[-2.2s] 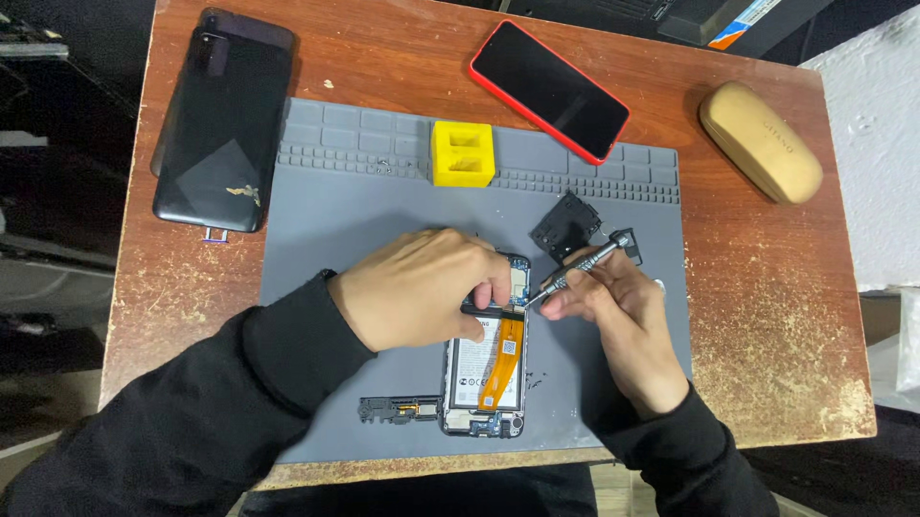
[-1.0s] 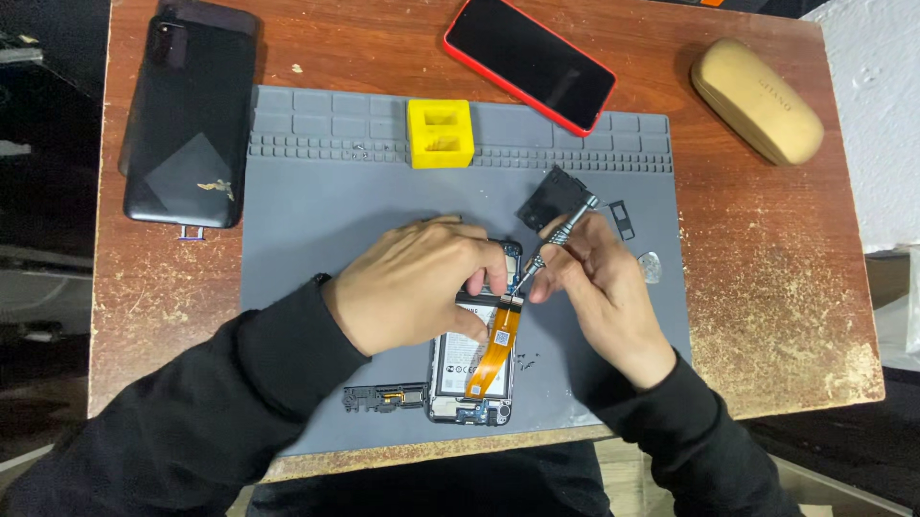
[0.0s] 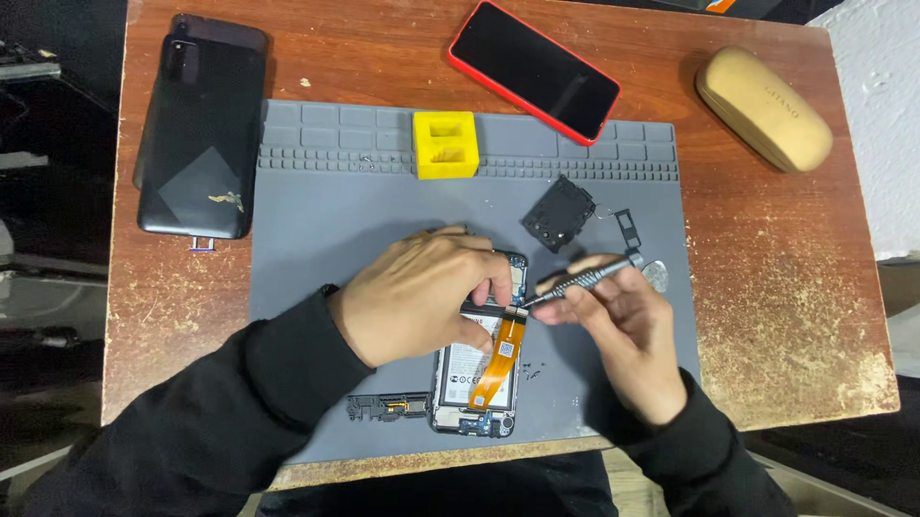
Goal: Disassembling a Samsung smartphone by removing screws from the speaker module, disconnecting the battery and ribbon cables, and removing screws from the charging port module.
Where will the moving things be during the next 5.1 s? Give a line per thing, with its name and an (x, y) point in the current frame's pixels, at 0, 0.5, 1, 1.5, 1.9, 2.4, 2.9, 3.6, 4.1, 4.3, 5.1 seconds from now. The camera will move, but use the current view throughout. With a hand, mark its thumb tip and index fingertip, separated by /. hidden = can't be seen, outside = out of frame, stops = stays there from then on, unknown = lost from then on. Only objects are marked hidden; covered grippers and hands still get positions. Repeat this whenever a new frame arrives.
silver precision screwdriver: (582, 280) (583, 299) (578, 310) (579, 308) (576, 301) (576, 301) (606, 304) (591, 321) stops
left hand: (479, 347)/(491, 305) (479, 349)/(490, 303) (476, 346)/(489, 301) (476, 347)/(491, 303) (478, 344)/(494, 303) (475, 343)/(488, 302) (463, 327)/(485, 305) (453, 319)/(483, 312) (444, 319)/(471, 296) (449, 317)/(475, 292) (473, 317)/(489, 296)
right hand: (575, 290)/(569, 269) (566, 317)/(563, 287) (567, 319)/(561, 294) (566, 314)/(559, 291) (561, 304)/(550, 284) (561, 312)/(551, 289) (601, 323)/(594, 296) (582, 329)/(592, 310) (482, 377)/(475, 333) (495, 369)/(498, 337) (503, 353)/(510, 308)

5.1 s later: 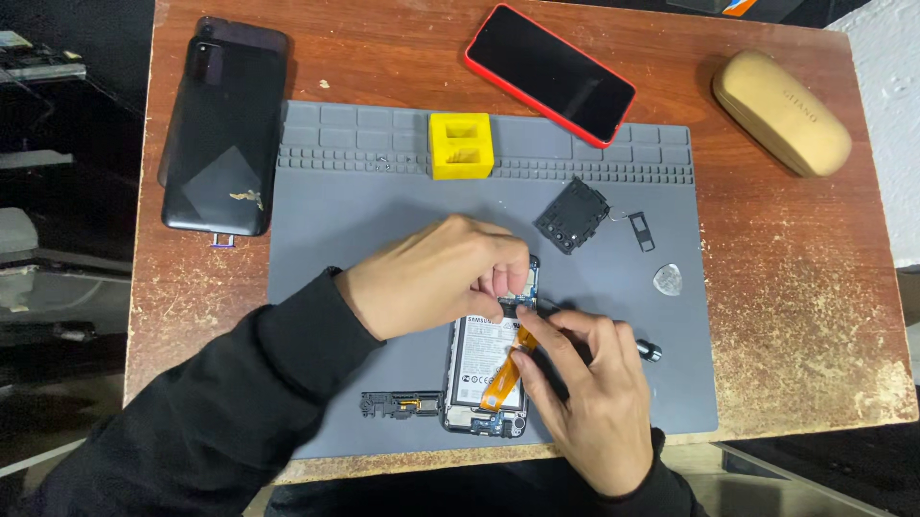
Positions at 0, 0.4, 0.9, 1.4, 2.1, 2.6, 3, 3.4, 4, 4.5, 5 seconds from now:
left hand: (488, 315)/(504, 295) (496, 302)/(497, 293) (504, 302)/(499, 291) (506, 302)/(506, 288) (503, 297)/(505, 292) (509, 302)/(511, 292) (506, 302)/(508, 280) (479, 288)/(493, 281) (487, 291)/(494, 288) stops
right hand: (517, 352)/(525, 307) (522, 349)/(527, 309) (524, 346)/(534, 308) (526, 339)/(529, 300) (520, 332)/(526, 301) (529, 324)/(529, 303) (540, 341)/(536, 319) (526, 357)/(521, 344) (514, 336)/(518, 309) (519, 333)/(521, 306) (520, 330)/(517, 303)

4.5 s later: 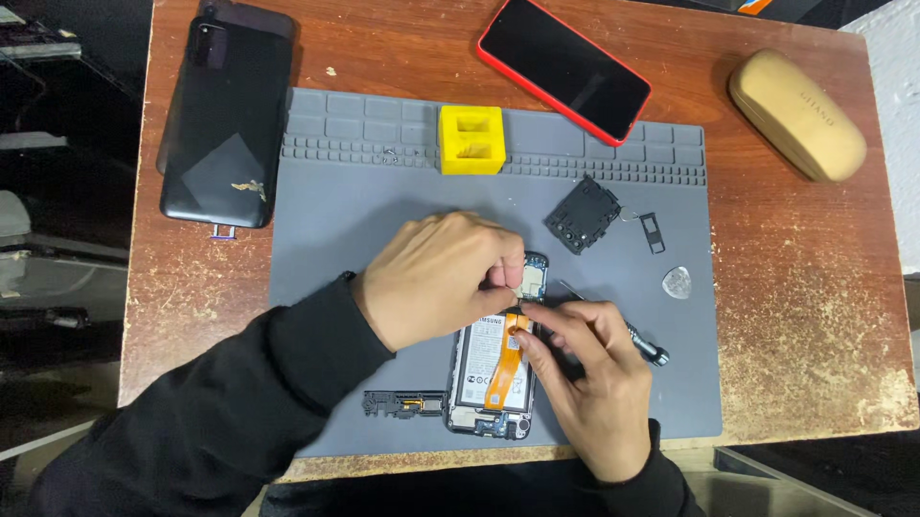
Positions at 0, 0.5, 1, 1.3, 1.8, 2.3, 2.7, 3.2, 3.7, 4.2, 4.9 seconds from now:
left hand: (499, 288)/(504, 288) (500, 289)/(507, 284) (493, 292)/(527, 279) (490, 289)/(529, 280) (499, 283)/(514, 296) (473, 326)/(505, 297) (481, 334)/(513, 300) (495, 334)/(510, 300) (492, 340)/(506, 310) (484, 331)/(510, 295) (492, 337)/(503, 310)

